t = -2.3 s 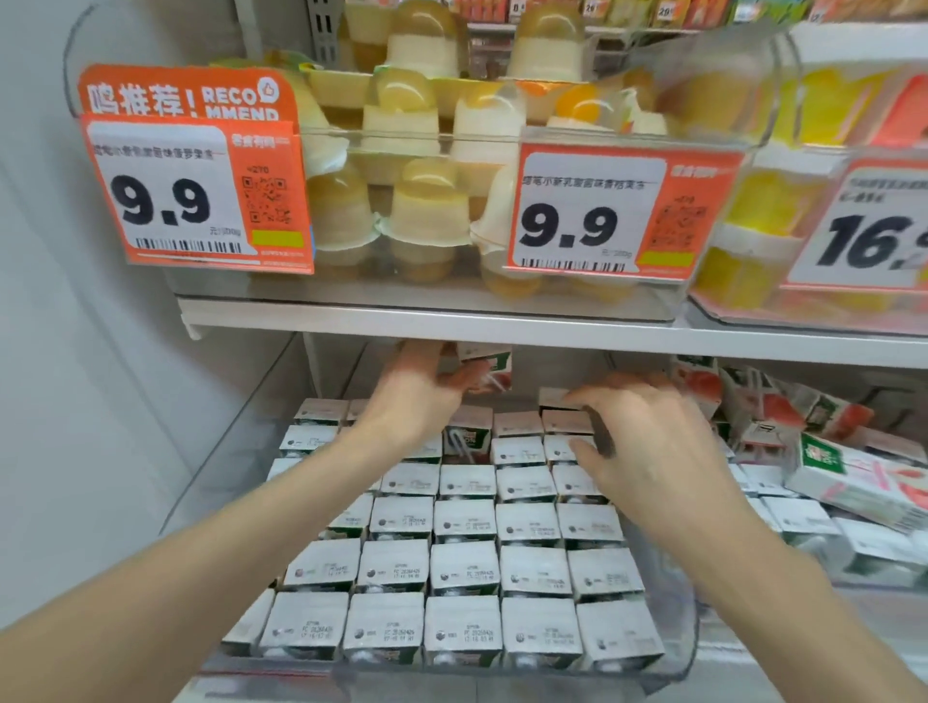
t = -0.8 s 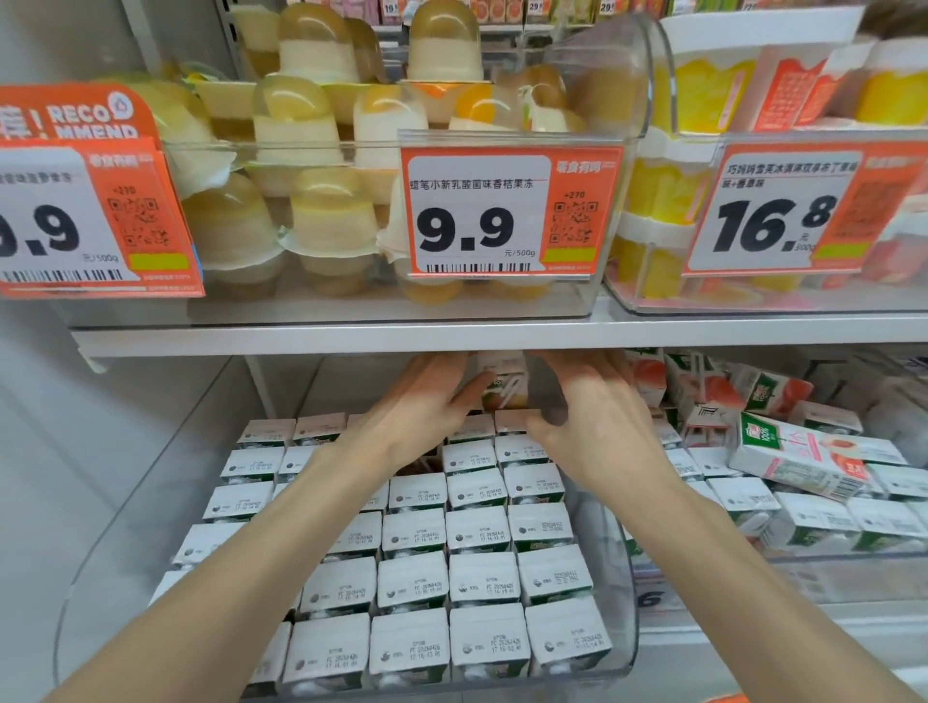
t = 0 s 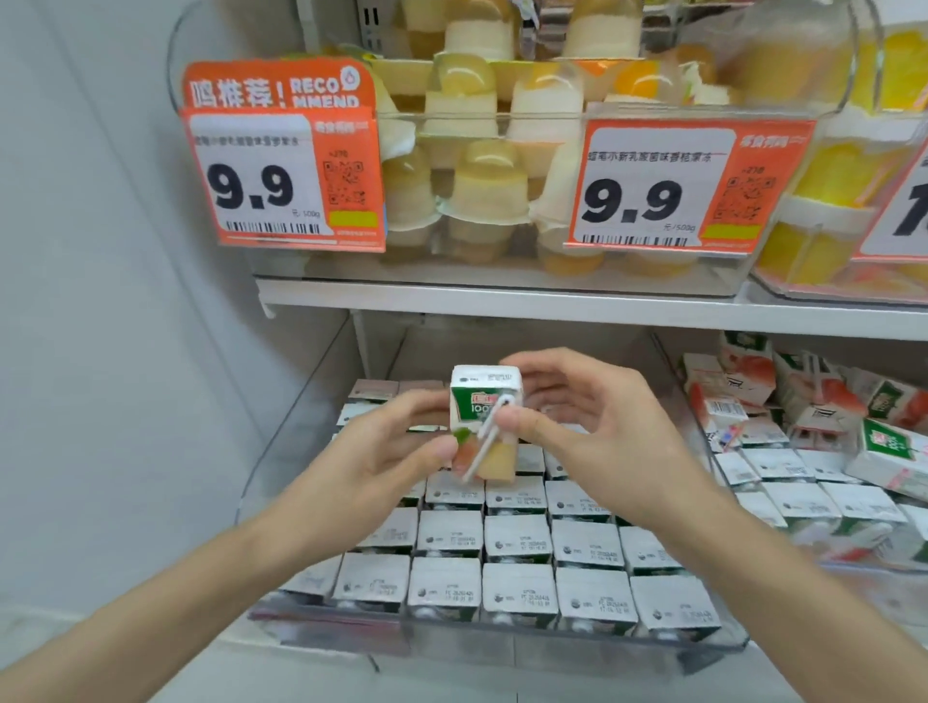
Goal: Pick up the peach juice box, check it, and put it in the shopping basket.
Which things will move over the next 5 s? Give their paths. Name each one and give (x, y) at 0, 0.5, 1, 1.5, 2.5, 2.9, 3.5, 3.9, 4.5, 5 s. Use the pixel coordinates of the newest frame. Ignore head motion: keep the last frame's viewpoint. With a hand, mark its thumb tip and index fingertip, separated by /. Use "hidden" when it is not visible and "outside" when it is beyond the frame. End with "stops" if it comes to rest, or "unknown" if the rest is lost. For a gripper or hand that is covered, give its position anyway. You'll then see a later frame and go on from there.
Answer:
small green and white peach juice box: (484, 422) (436, 427) (434, 426) (436, 427) (432, 435) (425, 428) (447, 430) (452, 440) (436, 434) (441, 415)
left hand: (454, 443)/(471, 398) (433, 445)/(431, 424) (434, 460)/(429, 410) (433, 433)/(434, 392) (411, 420)/(422, 401) (404, 419)/(431, 419) (425, 448)/(437, 410) (416, 422)/(450, 404) (439, 471)/(435, 392) (457, 463)/(451, 376)
right hand: (497, 419)/(497, 372) (421, 482)/(437, 389) (424, 485)/(431, 414) (426, 490)/(431, 401) (460, 401)/(434, 409) (443, 442)/(438, 409) (466, 419)/(454, 396) (477, 413)/(458, 418) (436, 442)/(437, 377) (436, 463)/(435, 382)

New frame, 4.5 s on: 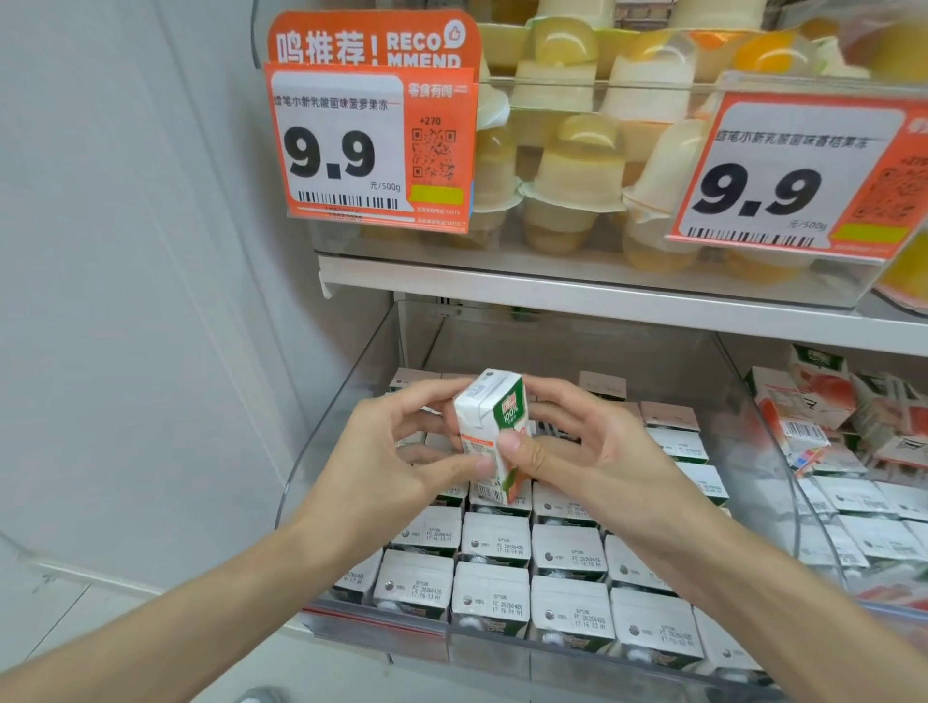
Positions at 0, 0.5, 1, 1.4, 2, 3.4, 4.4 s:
small green and white peach juice box: (493, 433) (500, 413) (557, 435) (786, 484) outside outside hidden
left hand: (492, 472)/(493, 388) (515, 466)/(510, 372) (559, 473)/(550, 405) (767, 548)/(723, 444) outside outside (454, 658)/(467, 618)
right hand: (497, 442)/(497, 372) (494, 464)/(496, 378) (558, 458)/(557, 389) (808, 502)/(795, 409) outside outside (587, 671)/(611, 671)

